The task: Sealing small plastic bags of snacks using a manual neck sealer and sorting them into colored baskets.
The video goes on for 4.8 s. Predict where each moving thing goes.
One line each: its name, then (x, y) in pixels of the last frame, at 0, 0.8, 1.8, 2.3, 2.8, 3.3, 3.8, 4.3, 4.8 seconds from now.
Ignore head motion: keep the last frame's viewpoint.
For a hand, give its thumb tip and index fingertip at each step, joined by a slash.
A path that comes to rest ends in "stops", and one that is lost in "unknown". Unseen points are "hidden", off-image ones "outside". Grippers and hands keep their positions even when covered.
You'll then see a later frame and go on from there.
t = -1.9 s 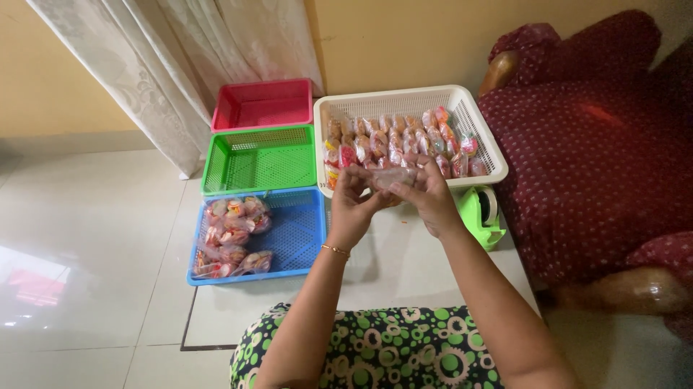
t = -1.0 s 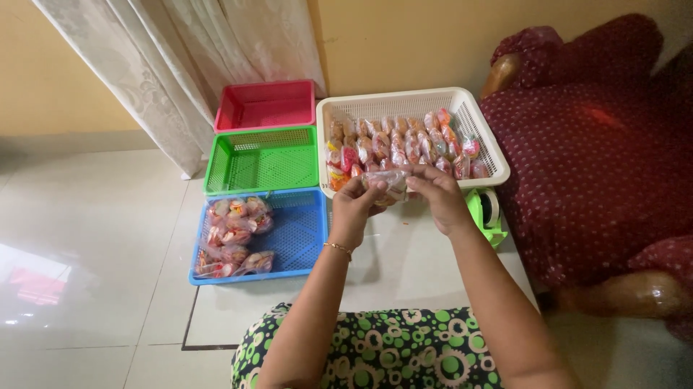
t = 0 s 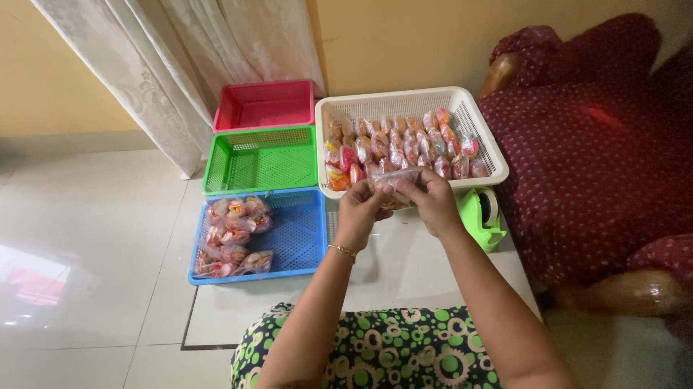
small clear bag of snacks: (396, 187) (414, 187) (417, 187) (415, 186) (412, 184) (412, 185) (409, 185) (404, 182) (399, 179)
left hand: (390, 186)/(384, 187) (409, 186)/(402, 186) (413, 186)/(406, 185) (411, 183)/(403, 184) (408, 182)/(401, 183) (409, 181)/(401, 183) (406, 181)/(398, 183) (401, 180)/(393, 182) (395, 176)/(388, 180)
right hand: (397, 180)/(399, 176) (504, 211)/(505, 208) (496, 230)/(502, 233) (492, 235)/(498, 241) (492, 238)/(500, 239) (496, 242)/(499, 241) (497, 244)/(497, 242) (472, 212)/(471, 202) (431, 185)/(429, 168)

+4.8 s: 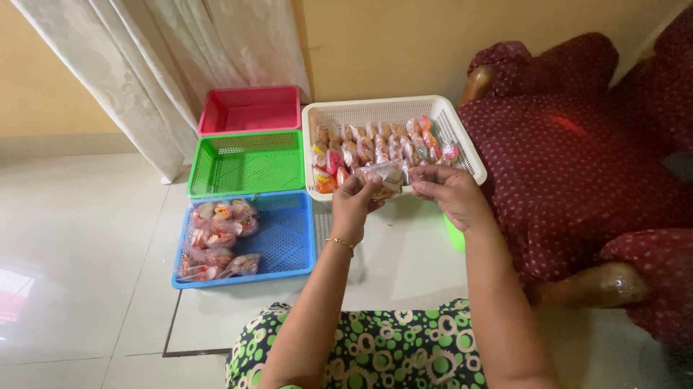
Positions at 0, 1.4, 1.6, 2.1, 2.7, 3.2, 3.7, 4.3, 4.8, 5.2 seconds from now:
left hand: (381, 177)/(374, 180) (388, 178)/(381, 172) (389, 177)/(382, 169) (389, 181)/(378, 167) (390, 179)/(380, 168) (379, 180)/(373, 175) (358, 173)/(371, 166) (365, 168)/(377, 159) (383, 181)/(372, 172) (384, 182)/(373, 176)
right hand: (415, 185)/(413, 169) (391, 178)/(404, 167) (392, 177)/(406, 168) (394, 175)/(408, 170) (392, 174)/(405, 171) (389, 182)/(402, 172) (389, 179)/(393, 175) (384, 181)/(403, 162) (389, 179)/(392, 170) (383, 180)/(391, 175)

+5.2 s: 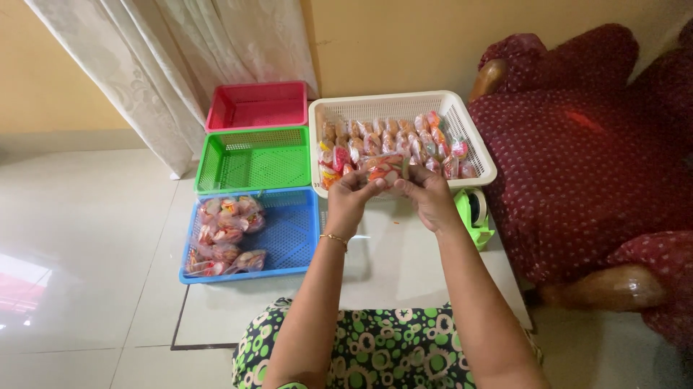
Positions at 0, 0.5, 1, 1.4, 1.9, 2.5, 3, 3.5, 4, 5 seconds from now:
small clear bag of snacks: (384, 172) (381, 179) (380, 178) (382, 180) (437, 162) (442, 140) (438, 147) hidden hidden hidden
left hand: (389, 179)/(379, 173) (383, 172)/(378, 171) (379, 172)/(374, 176) (383, 182)/(368, 181) (439, 167)/(424, 162) (448, 143)/(438, 124) (443, 154)/(437, 133) (438, 153)/(432, 144) (438, 162)/(429, 151) (278, 219)/(280, 215)
right hand: (388, 178)/(396, 172) (382, 180)/(392, 179) (386, 179)/(395, 171) (373, 198)/(393, 168) (435, 181)/(445, 152) (450, 153)/(450, 132) (440, 160)/(442, 138) (445, 170)/(437, 150) (444, 170)/(438, 148) (337, 204)/(330, 195)

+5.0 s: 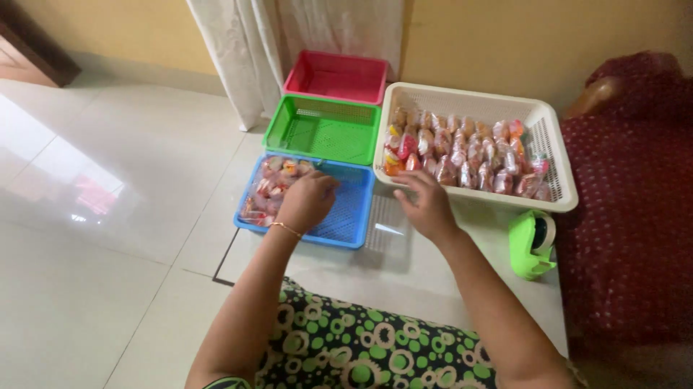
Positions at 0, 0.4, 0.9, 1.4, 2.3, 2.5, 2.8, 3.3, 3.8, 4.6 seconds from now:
small clear bag of snacks: (294, 223) (293, 224) (314, 213) (400, 218) (438, 203) (445, 203) (463, 198) (466, 198) (458, 200) (468, 219)
left hand: (333, 191)/(336, 188) (281, 237)/(283, 222) (297, 196)/(292, 196) (394, 167)/(401, 181) (426, 163)/(431, 161) (431, 160)/(436, 160) (476, 203)/(467, 176) (474, 199)/(469, 196) (457, 184)/(456, 179) (463, 200)/(466, 203)
right hand: (396, 191)/(392, 180) (296, 250)/(300, 225) (328, 197)/(331, 201) (420, 211)/(427, 189) (467, 172)/(462, 179) (477, 177)/(468, 185) (501, 173)/(493, 185) (482, 178)/(486, 187) (477, 182)/(478, 189) (481, 190)/(479, 189)

